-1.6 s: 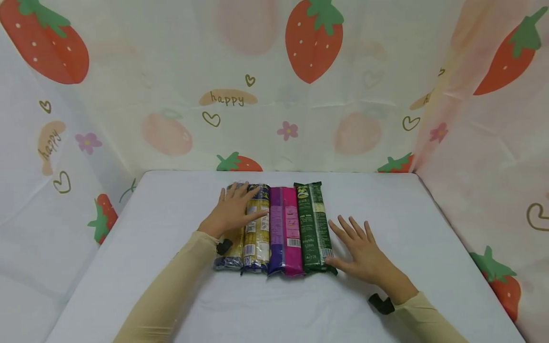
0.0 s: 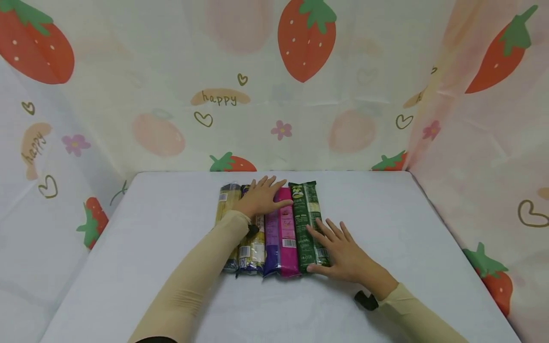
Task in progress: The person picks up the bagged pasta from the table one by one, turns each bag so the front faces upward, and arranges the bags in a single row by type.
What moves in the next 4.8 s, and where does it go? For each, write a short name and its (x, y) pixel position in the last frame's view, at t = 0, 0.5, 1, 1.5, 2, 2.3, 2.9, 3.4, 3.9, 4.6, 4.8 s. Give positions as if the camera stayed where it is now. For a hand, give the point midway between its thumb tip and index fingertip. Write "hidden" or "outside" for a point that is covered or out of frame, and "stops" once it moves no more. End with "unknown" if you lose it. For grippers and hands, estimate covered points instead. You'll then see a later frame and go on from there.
green pasta bag: (308, 227) (308, 227) (308, 227) (308, 227) (309, 227) (311, 226) (312, 224) (311, 219) (302, 217) (297, 214) (295, 213)
left hand: (285, 190) (290, 189) (295, 189) (298, 191) (297, 192) (297, 192) (298, 191) (296, 180) (283, 181) (278, 183) (276, 182)
right hand: (302, 241) (301, 243) (301, 246) (302, 246) (303, 244) (304, 244) (307, 241) (308, 237) (302, 235) (303, 231) (302, 229)

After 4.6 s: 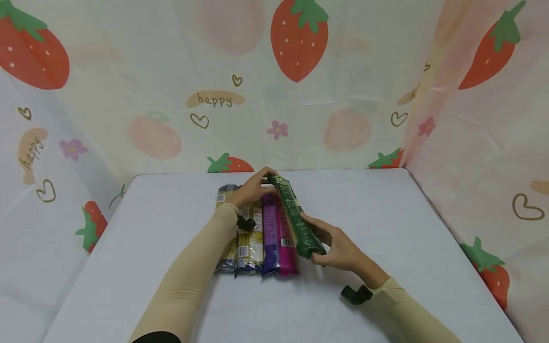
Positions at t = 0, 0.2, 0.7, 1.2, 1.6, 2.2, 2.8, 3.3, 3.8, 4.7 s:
green pasta bag: (293, 212) (292, 212) (289, 210) (288, 206) (286, 208) (287, 206) (280, 205) (281, 207) (283, 208) (307, 204)
left hand: (275, 182) (273, 182) (268, 179) (262, 171) (263, 171) (261, 173) (257, 174) (262, 177) (270, 180) (293, 184)
right hand: (300, 229) (299, 228) (299, 223) (301, 221) (297, 223) (297, 219) (293, 221) (291, 227) (292, 226) (311, 221)

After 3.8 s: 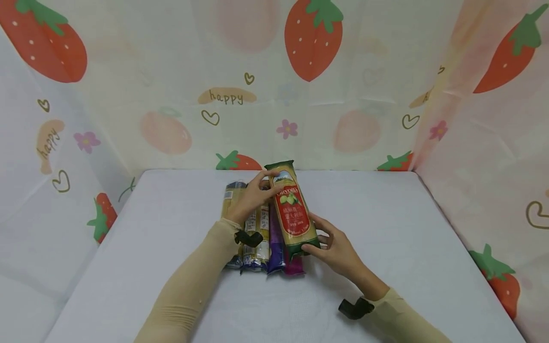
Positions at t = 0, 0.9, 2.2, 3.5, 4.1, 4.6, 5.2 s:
green pasta bag: (292, 207) (315, 204) (332, 204) stops
left hand: (278, 179) (301, 183) (319, 191) (294, 186) (278, 189) stops
right hand: (300, 225) (319, 221) (335, 216) (314, 219) (291, 234) (284, 243) (279, 249)

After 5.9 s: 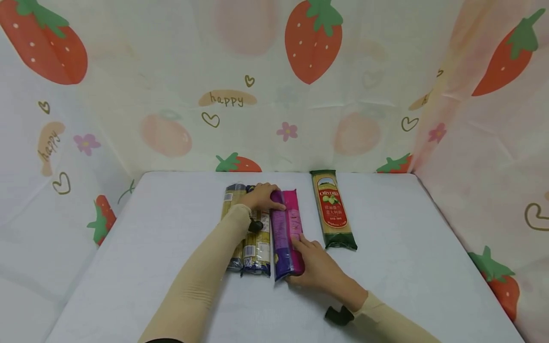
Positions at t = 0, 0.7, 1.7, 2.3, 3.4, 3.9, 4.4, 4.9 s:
purple and pink pasta bag: (287, 232) (292, 232) (289, 225) (289, 220) (289, 215) stops
left hand: (279, 197) (280, 196) (275, 185) stops
right hand: (285, 252) (294, 251) (294, 247) (292, 243) (294, 237) (294, 237) (296, 234) (300, 228)

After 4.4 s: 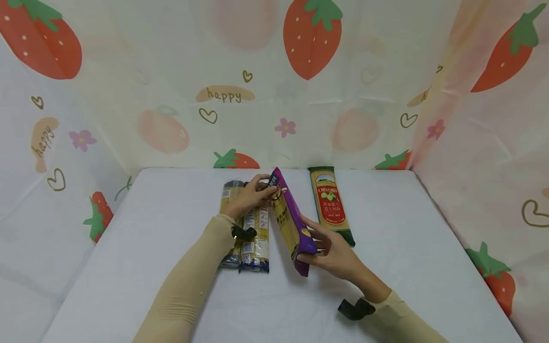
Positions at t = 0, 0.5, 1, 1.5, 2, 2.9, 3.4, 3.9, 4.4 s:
left hand: (270, 182) (270, 180) (269, 181) (270, 180) (269, 179) (278, 183) (282, 183) stops
right hand: (294, 231) (298, 225) (297, 226) (293, 228) (295, 229) (295, 228) (297, 223) stops

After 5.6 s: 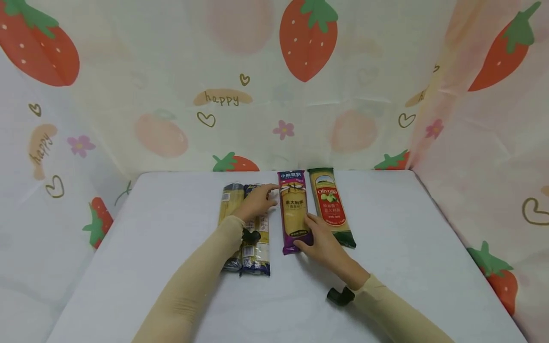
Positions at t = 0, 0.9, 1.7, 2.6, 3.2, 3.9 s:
left hand: (276, 192) (256, 191) (256, 192) (256, 194) (257, 194) (258, 189)
right hand: (295, 225) (268, 236) (256, 245) (251, 247) (254, 250) (262, 247)

